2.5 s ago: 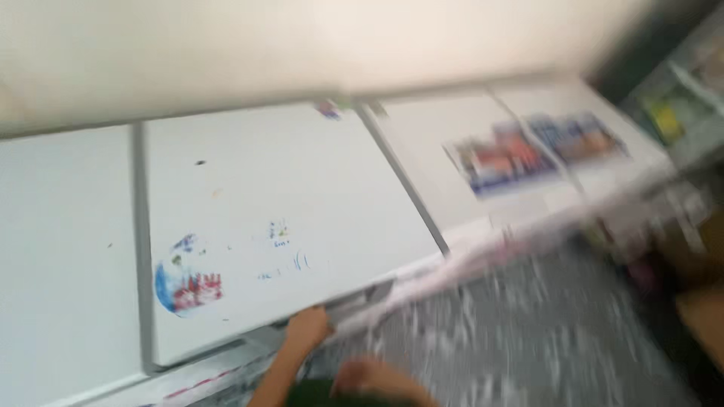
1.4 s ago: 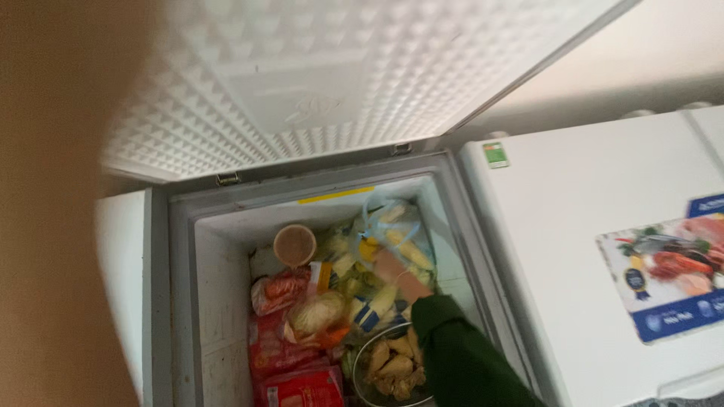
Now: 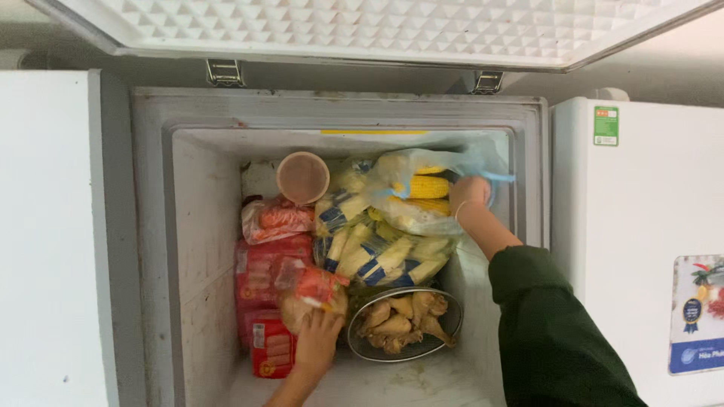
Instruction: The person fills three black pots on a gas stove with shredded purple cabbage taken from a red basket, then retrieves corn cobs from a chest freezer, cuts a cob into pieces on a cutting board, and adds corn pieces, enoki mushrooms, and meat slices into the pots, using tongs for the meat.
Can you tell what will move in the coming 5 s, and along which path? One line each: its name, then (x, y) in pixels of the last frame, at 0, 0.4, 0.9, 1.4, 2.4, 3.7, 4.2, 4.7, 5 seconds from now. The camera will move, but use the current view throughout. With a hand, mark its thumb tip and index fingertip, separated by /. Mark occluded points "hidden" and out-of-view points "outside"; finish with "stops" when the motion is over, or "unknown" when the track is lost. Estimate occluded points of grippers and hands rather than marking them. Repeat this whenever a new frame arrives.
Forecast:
white chest freezer lid: (362, 23) (362, 23) (362, 23) (362, 23) (362, 23) (362, 23) outside hidden (393, 293)
yellow corn cob: hidden hidden (428, 214) (434, 216) (422, 217) (396, 346) (214, 268) outside outside
enoki mushroom pack with blue label: hidden hidden hidden hidden (346, 217) (335, 329) (67, 299) outside outside
blue plastic bag of corn: (436, 190) (439, 186) (433, 206) (423, 212) (418, 198) (407, 192) stops
yellowish bag of enoki packs: (373, 246) (382, 242) (378, 250) (369, 256) (374, 255) (404, 328) stops
left hand: (331, 337)/(337, 315) (370, 256)/(371, 245) (361, 239)/(355, 215) (354, 237)/(357, 216) (342, 222)/(335, 223) (324, 344)/(357, 311) (32, 321)/(154, 270) outside outside
right hand: (465, 199)/(469, 201) (460, 213)/(465, 210) (443, 226)/(462, 215) (435, 236)/(453, 237) (418, 232)/(435, 212) (377, 302)/(397, 244) unknown

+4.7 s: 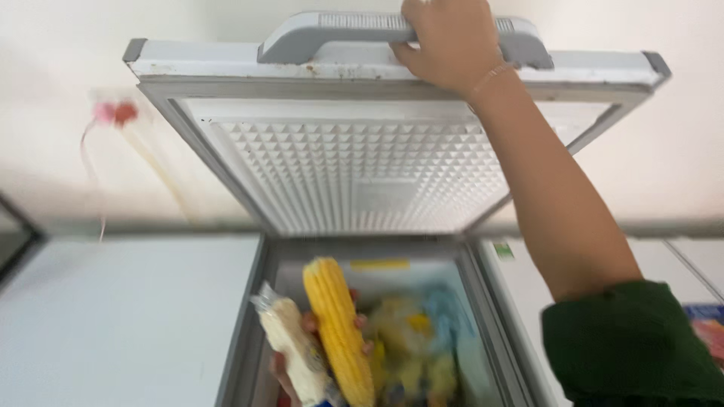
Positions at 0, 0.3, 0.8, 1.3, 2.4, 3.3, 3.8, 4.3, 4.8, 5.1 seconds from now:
white chest freezer lid: (379, 147) (396, 280) (384, 340) (384, 340) hidden hidden hidden hidden hidden hidden
yellow corn cob: (338, 331) outside outside hidden hidden hidden hidden hidden hidden hidden
enoki mushroom pack with blue label: (294, 350) outside outside hidden hidden hidden hidden hidden hidden hidden
left hand: (274, 358)/(313, 331) outside outside unknown
right hand: (370, 41)/(399, 21) (412, 335)/(411, 292) outside unknown

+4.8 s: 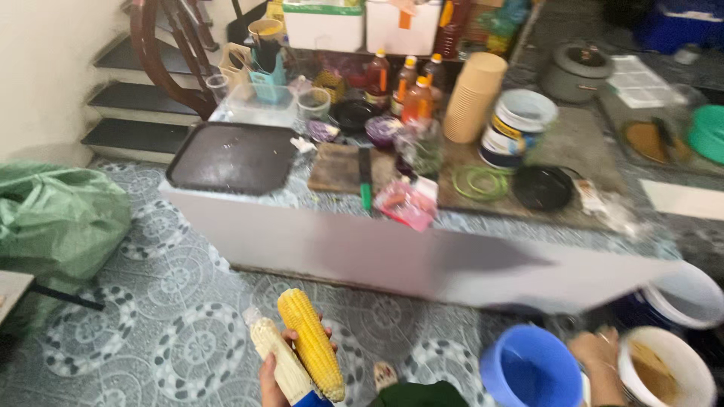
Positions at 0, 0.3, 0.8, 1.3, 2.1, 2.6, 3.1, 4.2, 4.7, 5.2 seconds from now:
yellow corn cob: (311, 344) (274, 227) (260, 152) (265, 147) (269, 155) stops
enoki mushroom pack with blue label: (283, 362) (268, 260) (265, 179) (267, 177) (335, 182) (335, 182) (334, 186) (334, 180) (322, 182) (319, 185)
green-handled knife: (365, 179) (365, 179) (367, 185) (376, 190) (361, 177) (353, 190) (345, 195) (347, 190) (340, 187) (331, 181)
left hand: (267, 352)/(295, 336) (268, 252)/(273, 246) (270, 189)/(268, 175) (275, 187)/(263, 180) (341, 205)/(336, 187) (343, 202)/(336, 187) (336, 205)/(336, 190) (339, 204)/(337, 188) (324, 200)/(317, 189) (319, 207)/(316, 192)
right hand: (572, 338)/(583, 344) (412, 238)/(415, 225) (367, 229)/(376, 210) (373, 231)/(385, 216) (364, 222)/(370, 219) (356, 236)/(361, 230) (354, 241)/(357, 236) (353, 237)/(360, 229) (354, 241)/(358, 232) (343, 233)/(347, 223)

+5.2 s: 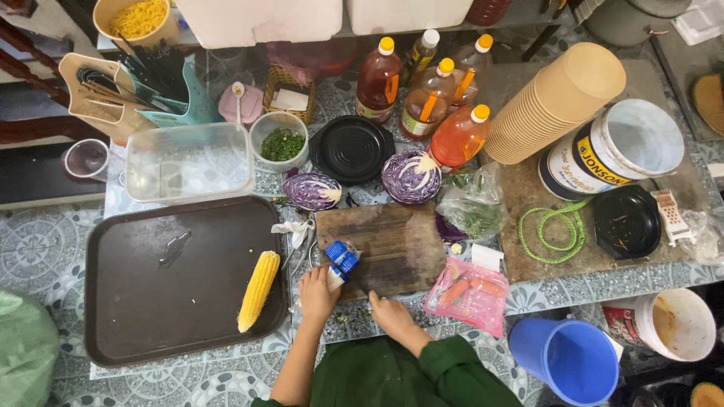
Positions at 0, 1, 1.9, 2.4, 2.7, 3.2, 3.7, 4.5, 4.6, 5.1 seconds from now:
yellow corn cob: (258, 291) (258, 291) (371, 296) (399, 313) (402, 309) (404, 310) (406, 312) (389, 312) (388, 307) (392, 306)
enoki mushroom pack with blue label: (334, 272) (211, 320) (222, 323) stops
green-handled knife: (355, 275) (404, 261) (426, 279) stops
enoki root end in blue wrapper: (344, 253) (417, 237) stops
left hand: (337, 289)/(326, 269) (255, 280)/(230, 264) (360, 280)/(362, 257) (382, 303)/(375, 290) (378, 303)/(377, 293) (371, 296)/(370, 293) (385, 301)/(379, 295) (330, 282)/(330, 273) (364, 302)/(363, 287) (370, 305)/(363, 301)
right hand: (377, 312)/(376, 293) (417, 296)/(422, 283) (383, 310)/(382, 278) (401, 337)/(405, 293) (398, 339)/(420, 287) (403, 341)/(418, 290) (406, 341)/(415, 292) (390, 335)/(397, 293) (387, 333)/(396, 290) (392, 330)/(403, 290)

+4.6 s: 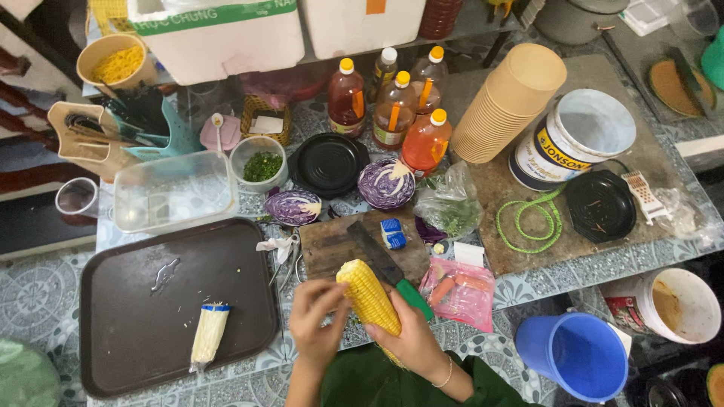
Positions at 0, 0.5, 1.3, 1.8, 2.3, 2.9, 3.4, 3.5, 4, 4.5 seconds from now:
yellow corn cob: (371, 305) (375, 303) (369, 299) (341, 287) (344, 288) (343, 294) (349, 292) (350, 292) (349, 294) (323, 312)
green-handled knife: (388, 268) (388, 268) (388, 268) (387, 259) (371, 267) (370, 267) (372, 276) (373, 276) (376, 277) (388, 270)
left hand: (343, 299)/(340, 284) (349, 301)/(341, 297) (355, 318)/(350, 290) (353, 297)/(338, 275) (354, 294)/(340, 275) (356, 296)/(341, 278) (364, 295)/(346, 279) (364, 295)/(347, 278) (363, 295)/(349, 277) (396, 254)/(389, 222)
right hand: (367, 326)/(374, 285) (372, 323)/(381, 284) (392, 283)/(381, 282) (396, 303)/(401, 282) (389, 317)/(392, 305) (389, 313)/(392, 301) (391, 324)/(396, 316) (393, 324)/(397, 316) (391, 329)/(394, 311) (393, 327)/(392, 307)

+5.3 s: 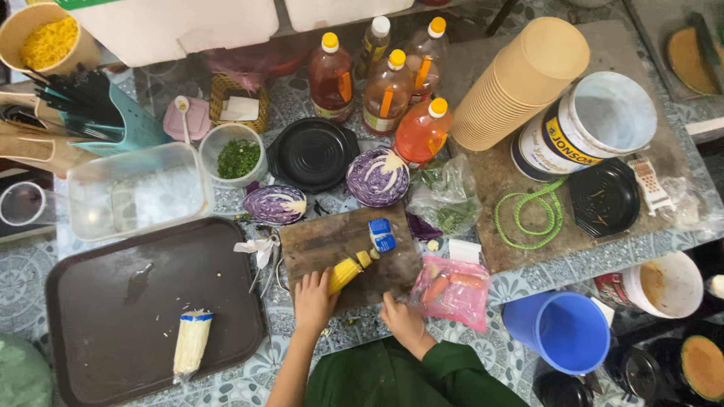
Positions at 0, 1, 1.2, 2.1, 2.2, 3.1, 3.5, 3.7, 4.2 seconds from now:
yellow corn cob: (337, 278) (347, 286) (346, 284) (342, 279) (343, 281) (342, 281) (338, 297) (338, 297) (333, 284)
green-handled knife: (364, 271) (362, 275) (375, 286) (366, 272) (365, 274) (361, 279) (362, 285) (349, 280) (356, 280)
left hand: (336, 294)/(328, 269) (347, 300)/(340, 273) (373, 256)/(363, 227) (343, 295)/(335, 269) (344, 294)/(335, 269) (345, 291)/(339, 272) (374, 244)/(367, 212) (330, 273)/(311, 253) (337, 299)/(325, 274)

